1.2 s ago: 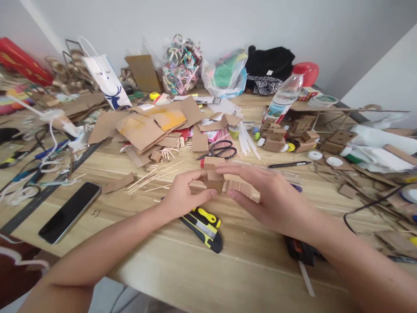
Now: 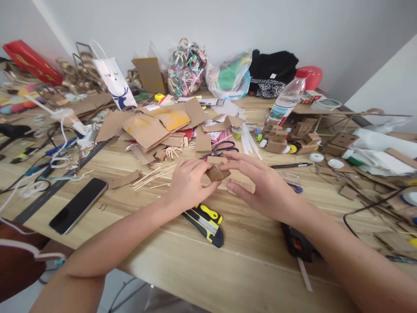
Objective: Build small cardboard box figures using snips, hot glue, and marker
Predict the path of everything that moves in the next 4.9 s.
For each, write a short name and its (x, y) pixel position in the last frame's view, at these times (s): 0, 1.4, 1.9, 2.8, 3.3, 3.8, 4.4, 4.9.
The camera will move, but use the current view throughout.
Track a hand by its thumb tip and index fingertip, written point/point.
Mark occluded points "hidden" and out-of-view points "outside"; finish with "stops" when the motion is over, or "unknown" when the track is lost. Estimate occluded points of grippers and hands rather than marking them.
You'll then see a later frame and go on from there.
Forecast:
small cardboard box: (218, 173) (223, 176) (224, 177) (221, 180) (221, 183) (218, 177) (208, 168) (209, 164)
left hand: (215, 178)/(212, 173) (221, 185)/(216, 184) (221, 184)/(215, 184) (227, 189)/(221, 183) (223, 189)/(220, 189) (214, 180)/(222, 177) (205, 169)/(211, 169) (205, 166)/(207, 166)
right hand: (226, 180)/(216, 173) (226, 179)/(224, 176) (226, 179)/(226, 172) (227, 185)/(217, 173) (229, 183)/(220, 175) (218, 194)/(213, 165) (310, 183)/(300, 183) (308, 180)/(300, 181)

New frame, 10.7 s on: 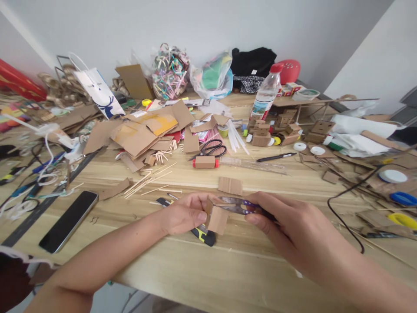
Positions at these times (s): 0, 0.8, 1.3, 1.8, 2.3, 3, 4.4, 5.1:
small cardboard box: (218, 218) (218, 216) (220, 218) (219, 217) (218, 215) (233, 203) (216, 205) (216, 208)
purple thread snips: (242, 206) (240, 209) (238, 211) (239, 211) (272, 179) (252, 202) (244, 200) (244, 203)
left hand: (207, 218)/(221, 206) (206, 216)/(219, 205) (212, 221)/(222, 205) (212, 219)/(222, 204) (208, 217)/(220, 204) (229, 215)/(225, 194) (207, 197)/(218, 201) (208, 199)/(219, 204)
right hand: (249, 206)/(244, 214) (244, 210)/(240, 218) (242, 210)/(241, 224) (245, 210)/(242, 224) (268, 183)/(265, 203) (223, 207)/(231, 198) (247, 204)/(237, 208) (246, 204)/(240, 215)

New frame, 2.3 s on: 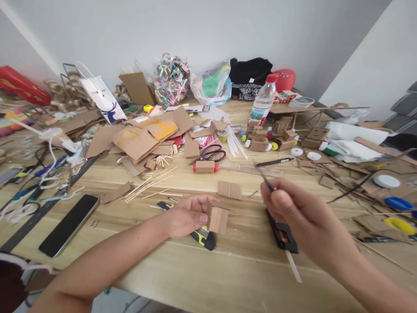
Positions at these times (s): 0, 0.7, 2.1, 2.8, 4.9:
small cardboard box: (218, 218) (232, 207) (216, 209) (216, 211) (219, 193)
purple thread snips: (268, 183) (249, 205) (242, 203) (242, 207) hidden
left hand: (208, 220)/(220, 208) (229, 219)/(225, 198) (208, 201)/(218, 205) (208, 202)/(218, 208) (218, 205)/(211, 187)
right hand: (264, 187)/(263, 207) (223, 211)/(231, 202) (246, 207)/(236, 212) (244, 208)/(240, 218) unknown

